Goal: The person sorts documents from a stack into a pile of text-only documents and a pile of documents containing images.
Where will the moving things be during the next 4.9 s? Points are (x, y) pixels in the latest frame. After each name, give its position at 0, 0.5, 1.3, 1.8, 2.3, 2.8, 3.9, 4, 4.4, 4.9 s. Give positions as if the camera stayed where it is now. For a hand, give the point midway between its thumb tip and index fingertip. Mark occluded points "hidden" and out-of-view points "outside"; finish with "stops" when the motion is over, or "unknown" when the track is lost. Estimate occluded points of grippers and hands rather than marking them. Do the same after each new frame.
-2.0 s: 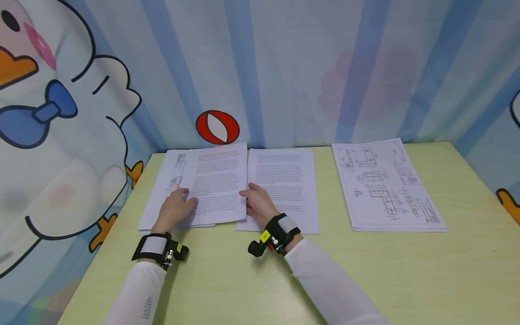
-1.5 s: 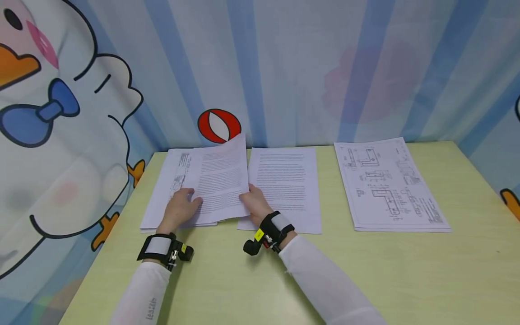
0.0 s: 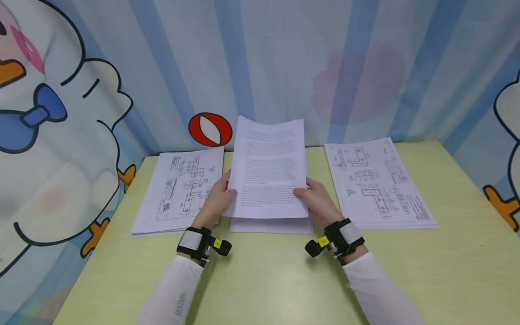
text-only printed sheet: (269, 169) (275, 184) (277, 186) stops
left hand: (235, 177) (244, 187) (245, 197) (246, 195) (233, 184) (203, 179) (166, 197) (167, 199) (169, 202) (172, 199)
right hand: (291, 182) (297, 193) (302, 196) (309, 199) (308, 185) (279, 177) (226, 190) (225, 191) (220, 194) (218, 194)

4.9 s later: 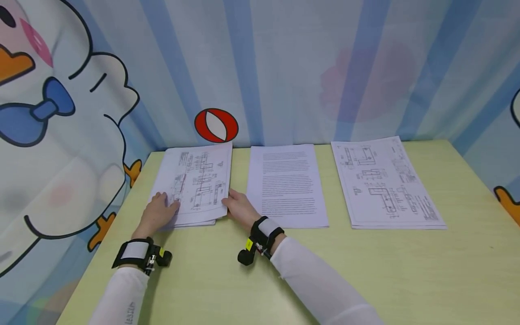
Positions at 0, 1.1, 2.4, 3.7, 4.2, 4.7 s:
technical drawing sheet with red lines: (195, 183) (215, 181) (254, 146) (330, 147) (365, 158) (377, 173)
left hand: (177, 195) (199, 194) (236, 176) (303, 174) (333, 189) (343, 199)
right hand: (223, 191) (238, 187) (290, 170) (362, 166) unknown

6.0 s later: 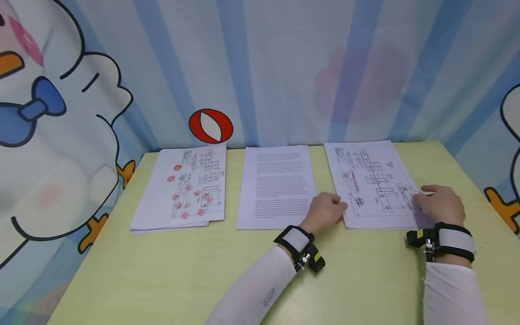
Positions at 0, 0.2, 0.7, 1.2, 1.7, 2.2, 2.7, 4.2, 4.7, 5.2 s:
technical drawing sheet with red stamps: (184, 185) (184, 185) (184, 185) (184, 185) (184, 185) (184, 185) (184, 185) (200, 185) (206, 183) (215, 174)
left hand: (337, 205) (334, 199) (295, 176) (254, 170) (213, 174) (178, 182) (172, 194) (181, 197) (187, 197) (194, 194)
right hand: (409, 190) (404, 183) (365, 167) (321, 165) (284, 171) (261, 176) (236, 185) (226, 195) (233, 191) (238, 186)

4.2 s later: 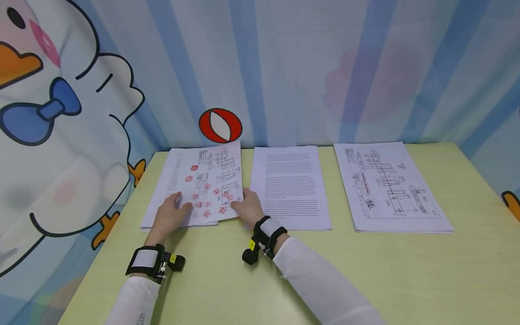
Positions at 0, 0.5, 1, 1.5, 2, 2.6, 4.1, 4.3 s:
technical drawing sheet with red stamps: (209, 184) (215, 182) (224, 174) (240, 161) (262, 153) (298, 154) (386, 171) (388, 177)
left hand: (190, 196) (195, 197) (203, 193) (214, 181) (241, 176) (276, 177) (346, 198) (348, 199)
right hand: (234, 195) (241, 191) (246, 186) (267, 177) (292, 172) (325, 170) (421, 182) (421, 185)

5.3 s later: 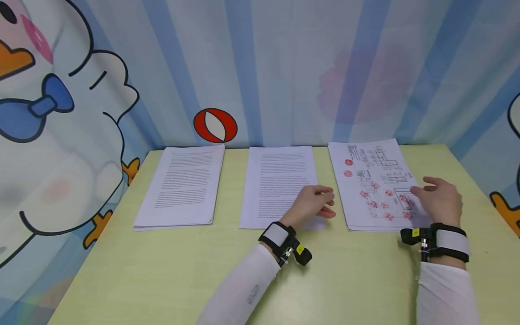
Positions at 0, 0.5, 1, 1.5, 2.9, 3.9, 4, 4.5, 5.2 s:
text-only printed sheet: (183, 184) (183, 184) (183, 184) (183, 184) (189, 183) (214, 168) (218, 164) (245, 157) (285, 173)
left hand: (328, 190) (306, 179) (255, 171) (221, 177) (176, 200) (188, 189) (189, 186) (218, 178) (254, 190)
right hand: (408, 181) (368, 168) (319, 171) (277, 177) (222, 193) (237, 188) (241, 186) (270, 181) (305, 196)

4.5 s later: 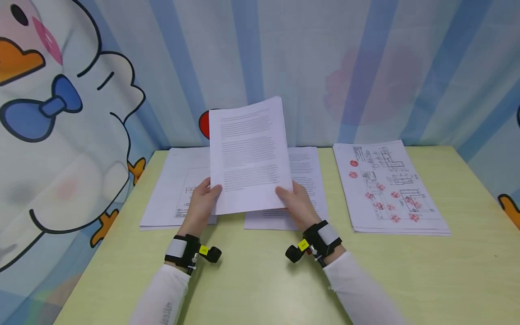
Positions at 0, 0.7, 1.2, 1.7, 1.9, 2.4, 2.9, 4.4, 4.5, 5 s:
text-only printed sheet: (249, 157) (290, 174) (288, 185) stops
sheet with small technical drawing: (185, 184) (185, 184) (185, 184) (185, 184) (185, 184) (185, 184) (185, 184) (193, 184) (195, 186) (218, 187)
left hand: (223, 179) (258, 191) (256, 195) (250, 195) (243, 188) (205, 169) (169, 170) (184, 199) (186, 200) (201, 201)
right hand: (275, 182) (310, 197) (313, 198) (322, 196) (321, 189) (286, 181) (247, 183) (225, 193) (224, 193) (232, 195)

